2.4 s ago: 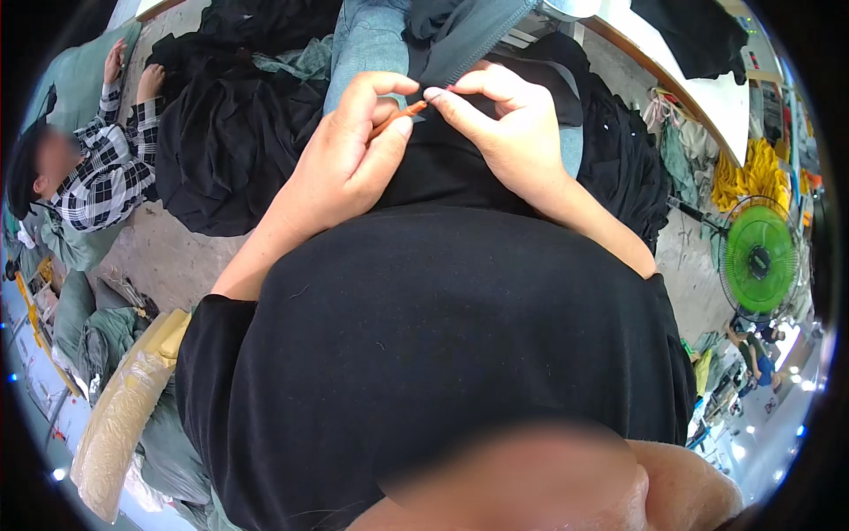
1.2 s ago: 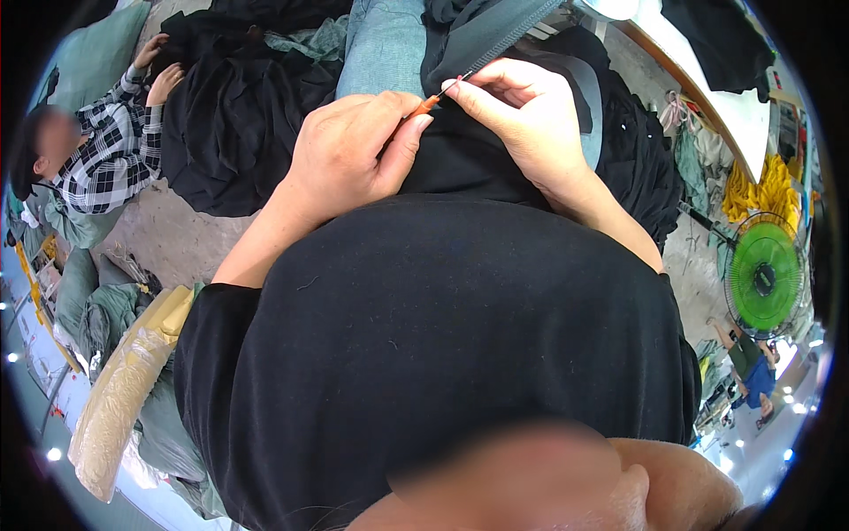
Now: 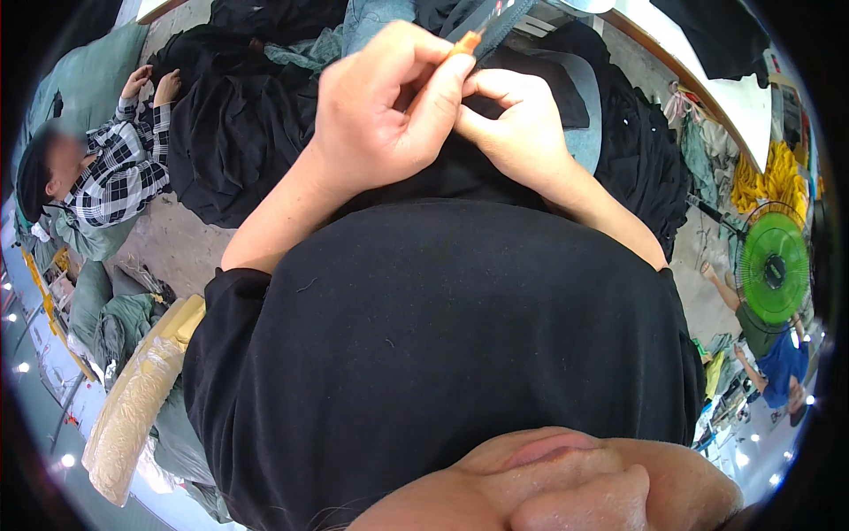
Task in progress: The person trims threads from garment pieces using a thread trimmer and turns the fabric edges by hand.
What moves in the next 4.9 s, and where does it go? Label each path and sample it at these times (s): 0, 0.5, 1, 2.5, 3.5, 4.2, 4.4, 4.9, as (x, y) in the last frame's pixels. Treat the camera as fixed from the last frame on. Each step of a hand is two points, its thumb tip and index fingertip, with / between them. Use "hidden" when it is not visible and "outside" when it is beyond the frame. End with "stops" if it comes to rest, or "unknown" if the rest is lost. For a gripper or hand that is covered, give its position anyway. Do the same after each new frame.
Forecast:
orange-handled thread trimmer: (466, 45) (443, 84) (444, 64) outside outside hidden hidden hidden
black garment: (501, 46) (479, 44) (490, 45) (503, 65) (487, 59) (466, 42) (448, 57) (460, 50)
left hand: (462, 69)/(452, 63) (440, 102)/(430, 97) (443, 86)/(437, 80) (505, 14)/(487, 16) outside outside outside outside
right hand: (439, 108)/(445, 103) (439, 107)/(447, 92) (436, 106)/(449, 86) (445, 110)/(447, 94) (439, 110)/(439, 76) (448, 36)/(495, 2) (501, 23)/(499, 11) (439, 56)/(421, 45)

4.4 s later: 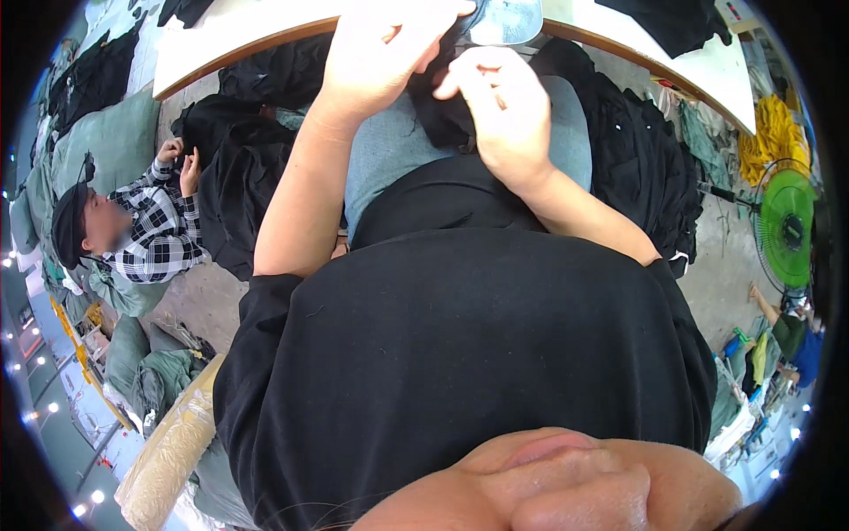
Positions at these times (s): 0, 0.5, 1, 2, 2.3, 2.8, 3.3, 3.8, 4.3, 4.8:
orange-handled thread trimmer: hidden hidden (324, 110) hidden hidden hidden hidden (448, 90) (481, 101) (519, 103)
black garment: (442, 104) (452, 93) (461, 85) (461, 85) hidden hidden hidden (415, 76) (614, 180) (592, 159)
left hand: (442, 18)/(459, 14) (454, 23)/(471, 13) (338, 103)/(349, 95) (504, 110)/(499, 116) (502, 135)/(497, 140) (505, 138)/(499, 141) (492, 114)/(487, 114) (463, 119)/(441, 111) (528, 115)/(554, 113) (508, 139)/(511, 120)
right hand: (456, 77)/(453, 67) (420, 113)/(404, 106) (544, 96)/(539, 91) (664, 49)/(638, 33) (730, 147)/(715, 129) (712, 160)/(712, 148) (619, 67)/(619, 54) (507, 113)/(499, 67) (689, 249)/(676, 217) (696, 191)/(691, 184)

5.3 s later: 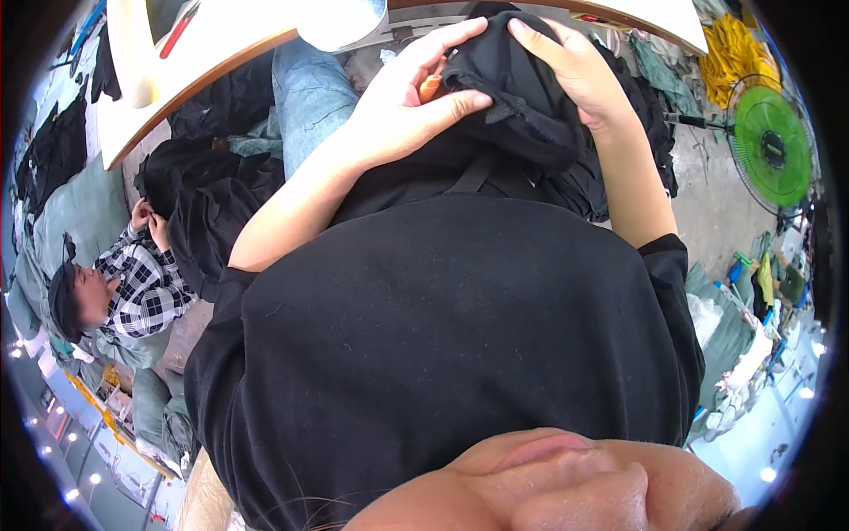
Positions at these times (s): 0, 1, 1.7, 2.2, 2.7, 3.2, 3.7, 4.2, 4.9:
orange-handled thread trimmer: (431, 86) (324, 99) (328, 104) (324, 103) (330, 102) (330, 104) (329, 102) (306, 89) (330, 103)
black garment: (515, 100) (415, 91) (422, 94) (415, 100) (420, 99) (417, 102) (411, 113) (398, 126) (413, 107)
left hand: (487, 104)/(486, 29) (310, 115)/(323, 49) (308, 114)/(333, 57) (304, 115)/(329, 66) (311, 115)/(338, 67) (309, 118)/(335, 68) (308, 117)/(332, 69) (292, 105)/(322, 92) (307, 113)/(335, 61)
right hand: (517, 31)/(506, 27) (385, 44)/(370, 33) (404, 45)/(389, 34) (379, 61)/(365, 58) (399, 59)/(385, 53) (384, 66)/(370, 63) (364, 81)/(356, 81) (347, 113)/(341, 107) (370, 70)/(351, 66)

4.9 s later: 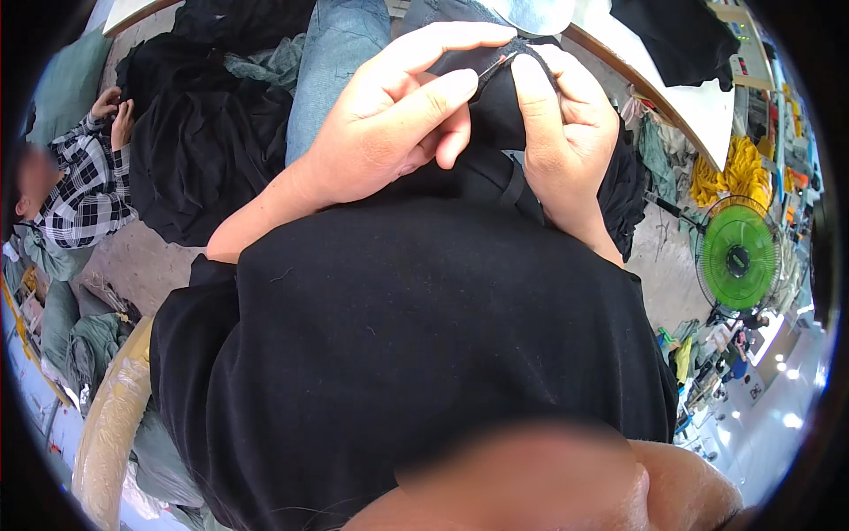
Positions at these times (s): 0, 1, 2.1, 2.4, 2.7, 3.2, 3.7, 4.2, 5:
orange-handled thread trimmer: (482, 77) (452, 75) (453, 47) (413, 73) outside outside (435, 126) (484, 75) (481, 81)
black garment: (496, 113) (481, 120) (456, 134) (481, 122) (499, 57) (499, 54) (521, 75) (504, 125) (499, 129)
left hand: (459, 72)/(506, 39) (433, 61)/(483, 44) (414, 51)/(470, 53) (465, 112)/(471, 99) (481, 15)/outside (493, 23)/outside (462, 210)/(501, 117) (457, 78)/(480, 65) (455, 86)/(476, 73)
right hand: (527, 71)/(506, 52) (492, 89)/(478, 73) (464, 106)/(461, 92) (517, 103)/(510, 75) (556, 6)/(563, 9) (557, 6)/(564, 8) (572, 79)/(577, 59) (547, 101)/(554, 80) (553, 115)/(547, 88)

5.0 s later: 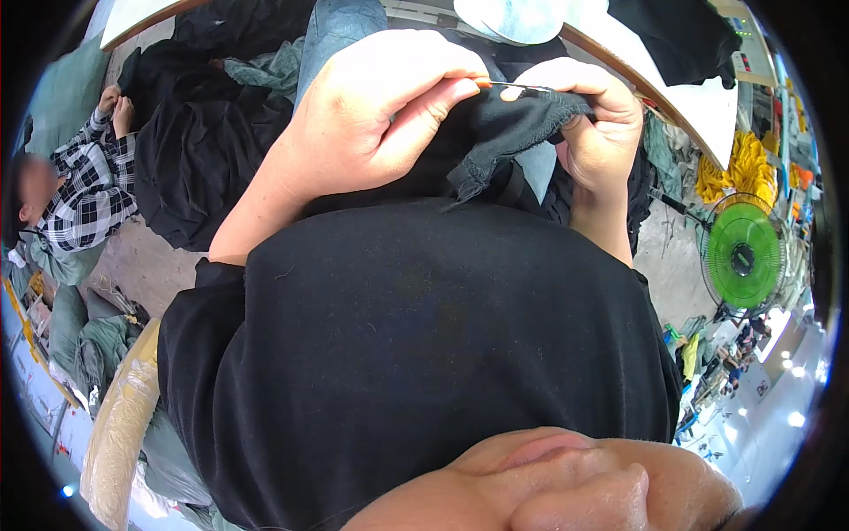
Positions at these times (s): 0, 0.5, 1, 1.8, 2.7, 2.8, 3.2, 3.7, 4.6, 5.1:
orange-handled thread trimmer: (482, 81) (485, 91) (480, 95) (481, 120) (499, 105) (485, 96) (466, 102) (467, 114) hidden hidden
black garment: (501, 130) (504, 135) (499, 136) (492, 148) (492, 148) (490, 137) (488, 133) (490, 141) (494, 84) (491, 42)
left hand: (455, 86)/(476, 73) (461, 93)/(483, 83) (452, 96)/(477, 87) (449, 119)/(474, 111) (469, 111)/(489, 96) (455, 97)/(476, 81) (438, 103)/(459, 87) (438, 114)/(457, 96) (455, 50)/(457, 32) outside
right hand: (556, 115)/(550, 87) (550, 109)/(536, 89) (540, 122)/(533, 102) (530, 138)/(514, 126) (510, 130)/(507, 107) (519, 124)/(514, 102) (526, 128)/(519, 101) (527, 137)/(509, 110) (565, 66)/(572, 46) outside

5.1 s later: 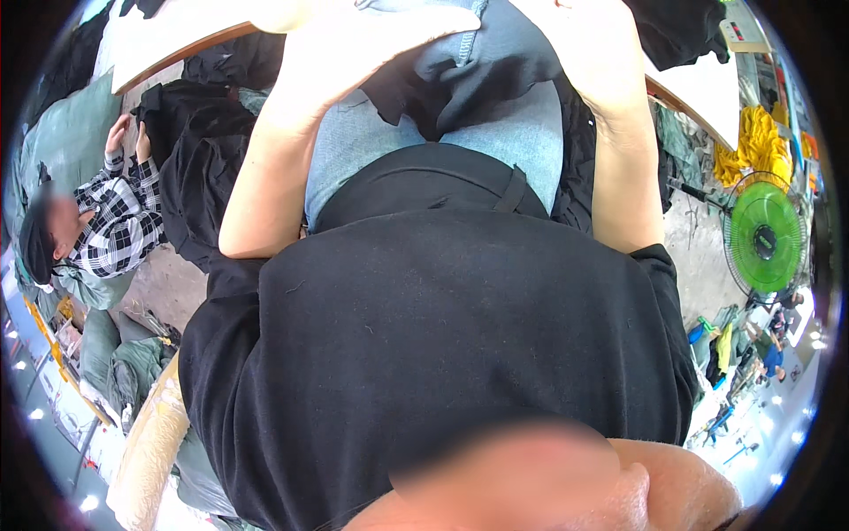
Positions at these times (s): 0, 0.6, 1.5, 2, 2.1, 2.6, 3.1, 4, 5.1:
orange-handled thread trimmer: hidden hidden hidden hidden hidden hidden hidden (271, 151) (325, 166)
black garment: (464, 66) (461, 56) (463, 63) (445, 73) (434, 54) (410, 107) (391, 123) (408, 123) (426, 85)
left hand: (466, 21)/outside (475, 6)/outside (484, 2)/outside (422, 34)/(404, 2) (433, 80)/(403, 46) (354, 87)/(388, 75) (336, 82)/(378, 70) (281, 165)/(307, 122) (318, 185)/(343, 171)
right hand: outside/(524, 2) outside outside (491, 86)/(503, 76) (433, 138)/(438, 120) (452, 123)/(456, 92) (407, 167)/(411, 155) (409, 184)/(422, 189) (394, 141)/(405, 121)

